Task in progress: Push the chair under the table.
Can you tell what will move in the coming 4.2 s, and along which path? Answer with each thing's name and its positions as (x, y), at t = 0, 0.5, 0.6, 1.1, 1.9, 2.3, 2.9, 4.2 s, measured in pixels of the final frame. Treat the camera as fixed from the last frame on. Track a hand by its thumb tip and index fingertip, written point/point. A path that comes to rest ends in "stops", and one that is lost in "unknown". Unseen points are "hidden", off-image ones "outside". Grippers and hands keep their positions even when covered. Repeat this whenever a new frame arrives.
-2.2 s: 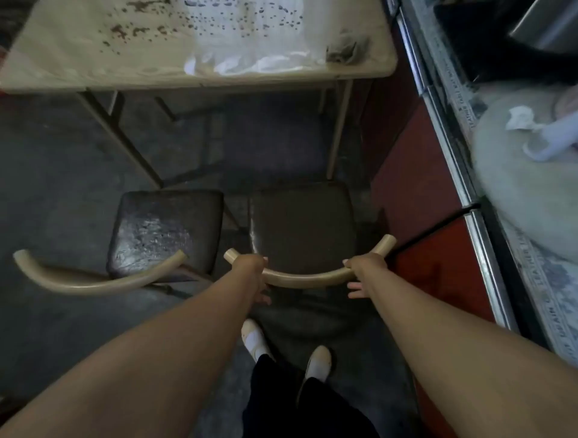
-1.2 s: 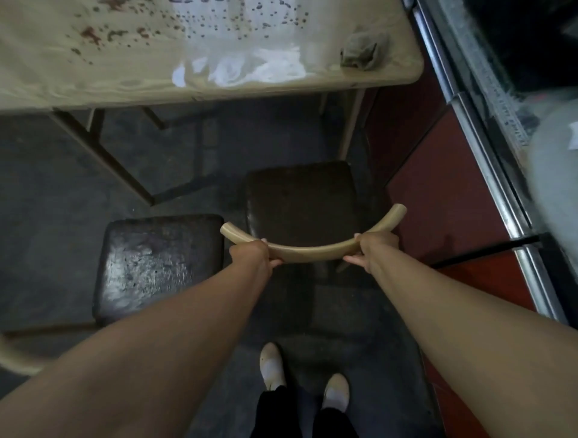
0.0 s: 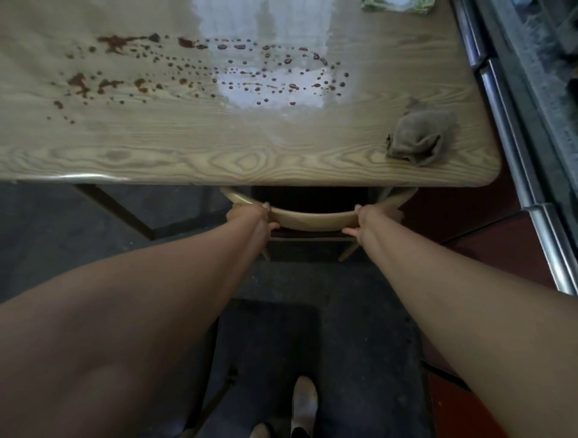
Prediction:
wooden chair with dark seat: (194, 379) (194, 379) (194, 379) (194, 379) (167, 343) (172, 311) (177, 249) (182, 228)
left hand: (268, 205)/(255, 207) (250, 237)/(252, 228) (233, 249)/(236, 243) outside/(16, 405) outside outside outside/(11, 323) outside/(2, 200)
right hand: (350, 207)/(380, 209) (322, 231)/(332, 228) (301, 248)/(301, 245) outside/(98, 430) outside outside (71, 328)/(119, 319) (88, 207)/(115, 211)

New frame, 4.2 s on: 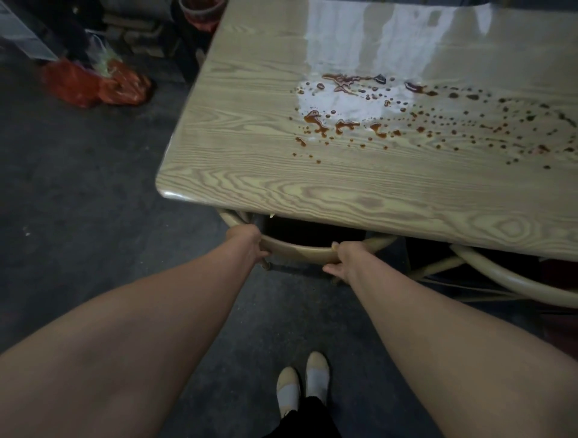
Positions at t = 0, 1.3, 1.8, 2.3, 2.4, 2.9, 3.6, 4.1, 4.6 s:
wooden chair with dark seat: (303, 246) (274, 250) (274, 250) hidden hidden hidden hidden hidden hidden
left hand: (258, 231)/(254, 230) (57, 97)/(66, 98) (67, 13)/(72, 14) outside outside outside outside outside outside
right hand: (327, 247)/(338, 250) (106, 118)/(98, 120) (108, 33)/(101, 30) outside outside outside outside outside outside

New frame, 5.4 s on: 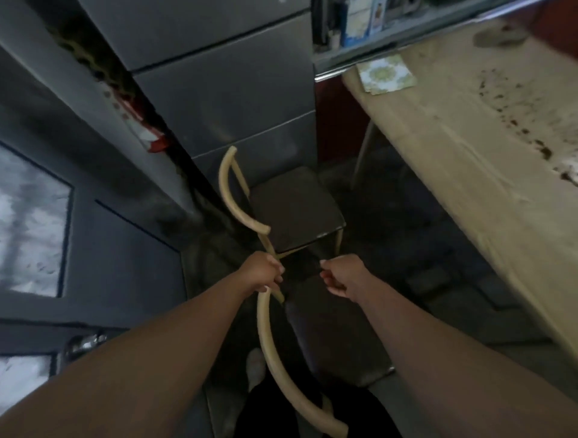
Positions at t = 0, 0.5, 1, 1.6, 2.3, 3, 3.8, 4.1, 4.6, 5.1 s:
wooden chair with dark seat: (325, 339) (325, 339) (325, 332) (328, 331) (367, 315) (425, 291) (442, 290) (438, 291) (443, 288) (449, 287)
left hand: (281, 267)/(285, 270) (272, 296)/(276, 298) (269, 317)/(259, 296) (270, 318)/(268, 313) (335, 288)/(327, 279) (419, 248)/(405, 244) (448, 244)/(432, 240) (441, 240)/(426, 231) (445, 235)/(430, 219) (444, 237)/(434, 235)
right hand: (322, 265)/(322, 268) (301, 316)/(296, 322) (288, 382)/(283, 392) (288, 369)/(288, 376) (363, 344)/(367, 360) (444, 299)/(445, 319) (480, 292)/(476, 305) (478, 293)/(470, 302) (482, 289)/(480, 301) (480, 291)/(479, 295)

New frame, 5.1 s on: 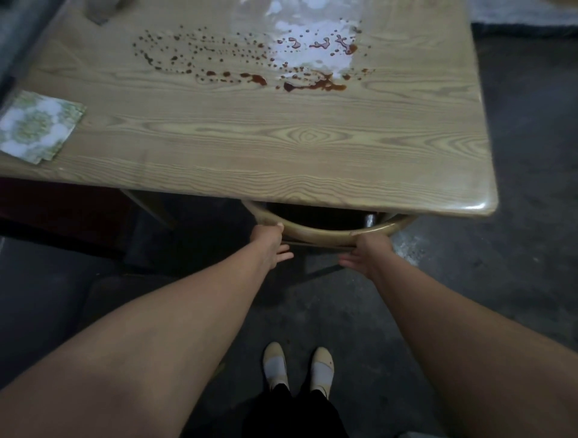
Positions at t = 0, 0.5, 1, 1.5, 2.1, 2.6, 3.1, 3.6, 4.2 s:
wooden chair with dark seat: (323, 230) (312, 225) stops
wooden chair with dark seat: (122, 294) (122, 294) (122, 294) (122, 294) (157, 338) (151, 329) (152, 288) (172, 234) (167, 219)
left hand: (283, 226)/(274, 228) (225, 300)/(234, 294) (85, 424)/(97, 416) outside outside outside outside (58, 238)/(57, 244) (91, 200)/(90, 209)
right hand: (351, 238)/(352, 238) (310, 298)/(310, 302) (174, 374)/(169, 379) outside outside outside (36, 335)/(69, 349) (97, 246)/(124, 259) (136, 208)/(148, 220)

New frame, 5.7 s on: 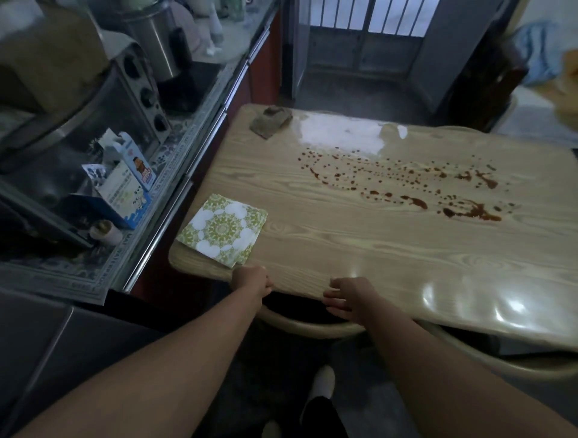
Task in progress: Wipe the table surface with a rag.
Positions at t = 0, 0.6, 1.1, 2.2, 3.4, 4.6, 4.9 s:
brown rag: (271, 122) (271, 122) (271, 122) (277, 133) (301, 149) (324, 134) (315, 166)
left hand: (261, 273)/(267, 270) (272, 214)/(275, 211) (272, 175)/(272, 177) (268, 162)/(266, 161) (269, 163)/(267, 162) (285, 161)/(284, 157) (284, 163)/(284, 158)
right hand: (329, 284)/(327, 286) (330, 210)/(328, 212) (318, 176)/(317, 174) (272, 126)/(277, 132) (287, 153)/(291, 139) (308, 137)/(315, 126) (305, 169)/(308, 155)

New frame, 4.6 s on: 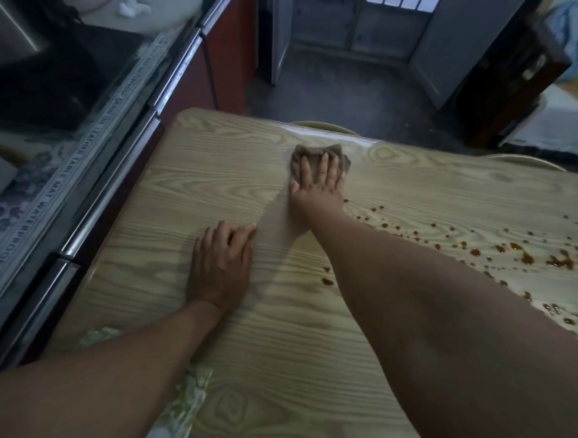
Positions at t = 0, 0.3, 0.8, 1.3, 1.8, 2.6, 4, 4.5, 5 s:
brown rag: (320, 165) (314, 242) (320, 254) (362, 198) (371, 303) (409, 206) (465, 238) (505, 351) (496, 244)
left hand: (250, 242)/(249, 226) (248, 245)/(250, 229) (257, 235)/(254, 235) (265, 236)/(260, 232) (284, 249)/(272, 244) (320, 245)/(308, 241) (342, 256)/(331, 245) (412, 277)/(396, 262) (420, 279)/(408, 269)
right hand: (295, 181)/(307, 158) (289, 266)/(295, 228) (289, 266)/(288, 232) (332, 196)/(352, 175) (331, 316)/(328, 275) (369, 207)/(385, 183) (416, 230)/(440, 210) (439, 364)/(427, 318) (443, 251)/(441, 219)

